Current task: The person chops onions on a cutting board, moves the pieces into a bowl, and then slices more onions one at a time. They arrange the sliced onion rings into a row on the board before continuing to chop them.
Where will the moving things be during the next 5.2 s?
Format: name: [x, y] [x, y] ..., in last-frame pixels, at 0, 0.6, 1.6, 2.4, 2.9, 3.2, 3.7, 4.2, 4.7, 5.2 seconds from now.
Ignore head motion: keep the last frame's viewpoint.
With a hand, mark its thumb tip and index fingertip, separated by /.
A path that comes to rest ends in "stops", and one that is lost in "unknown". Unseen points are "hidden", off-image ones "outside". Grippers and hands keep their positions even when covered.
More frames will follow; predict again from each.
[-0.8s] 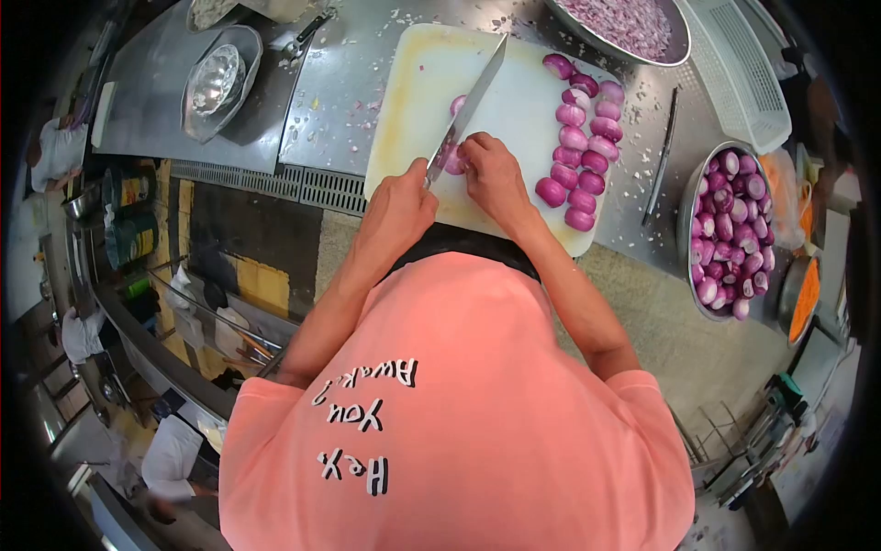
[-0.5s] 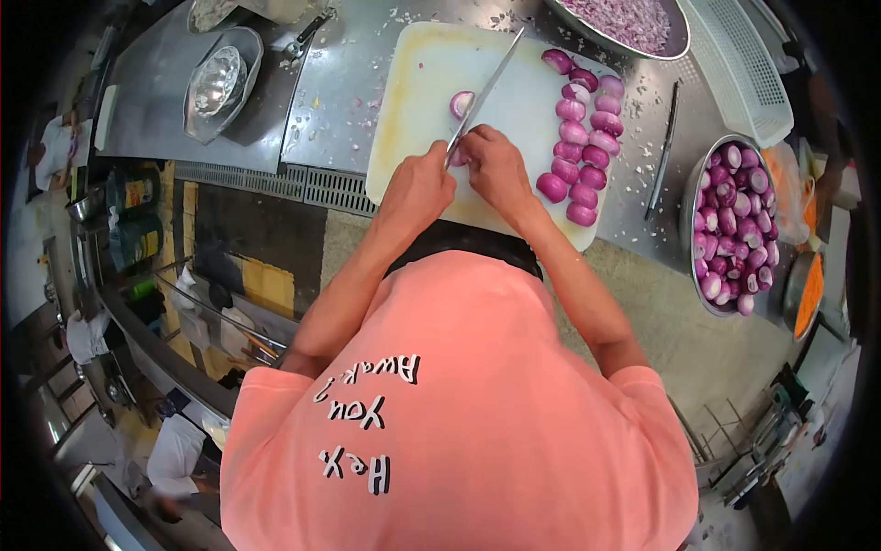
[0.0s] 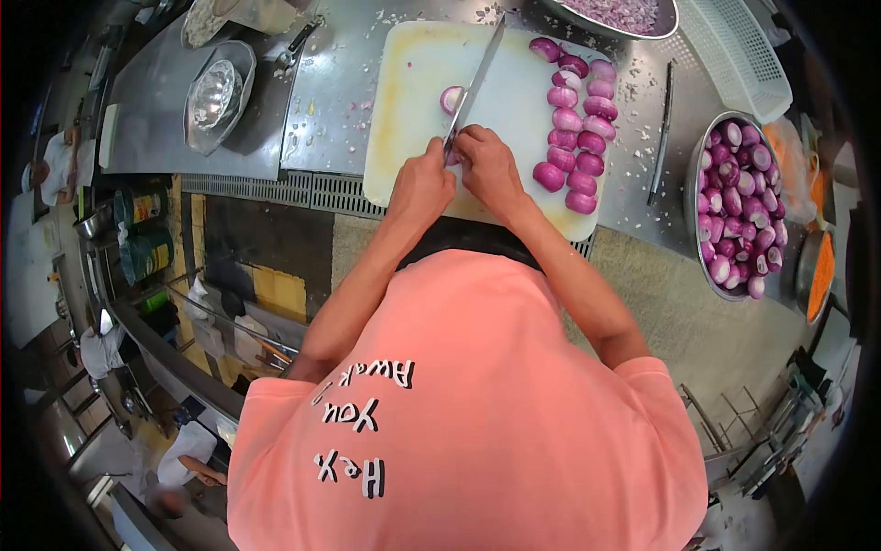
steel cleaver: [474, 87] [482, 86] [405, 88] [461, 79] [467, 90] [471, 91] [477, 87] [413, 85] [417, 84] [413, 91]
red onion half: [453, 156] [459, 155] [529, 69] stops
red onion half: [453, 99] [453, 99] [459, 107] [445, 154] [444, 155] [443, 151] [449, 155] [491, 121] [532, 90] [532, 90]
left hand: [443, 166]/[438, 152] [449, 157]/[444, 144] [390, 162]/[384, 147] [431, 155]/[423, 144] [435, 171]/[427, 159] [436, 175]/[427, 163] [441, 162]/[435, 146] [397, 169]/[394, 148] [398, 167]/[399, 147] [394, 172]/[389, 151]
right hand: [469, 150]/[459, 146] [469, 151]/[463, 150] [451, 110]/[452, 91] [460, 152]/[447, 143] [462, 155]/[455, 147] [461, 155]/[457, 147] [467, 159]/[461, 147] [518, 107]/[511, 96] [699, 177]/[701, 163] [703, 168]/[705, 160]

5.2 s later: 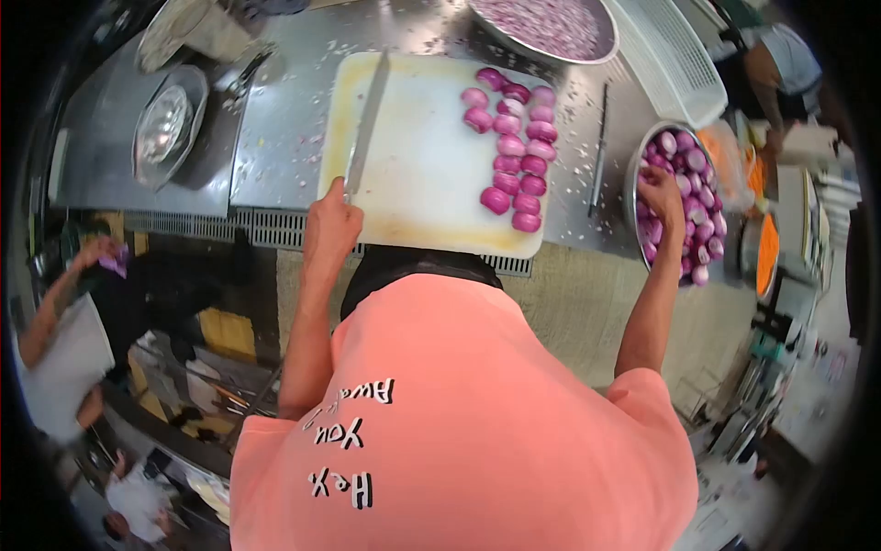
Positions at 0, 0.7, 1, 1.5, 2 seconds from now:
steel cleaver: [366, 124] [348, 138] [322, 120] [361, 124] [345, 121]
whole peeled red onion: hidden [482, 151] [430, 155] [402, 152] [402, 144]
left hand: [349, 205]/[343, 184] [351, 218]/[349, 207] [332, 189]/[333, 177] [353, 203]/[342, 191] [345, 193]/[338, 183]
right hand: [640, 177]/[641, 169] [478, 156]/[477, 132] [435, 161]/[431, 133] [410, 159]/[404, 136] [412, 160]/[402, 134]

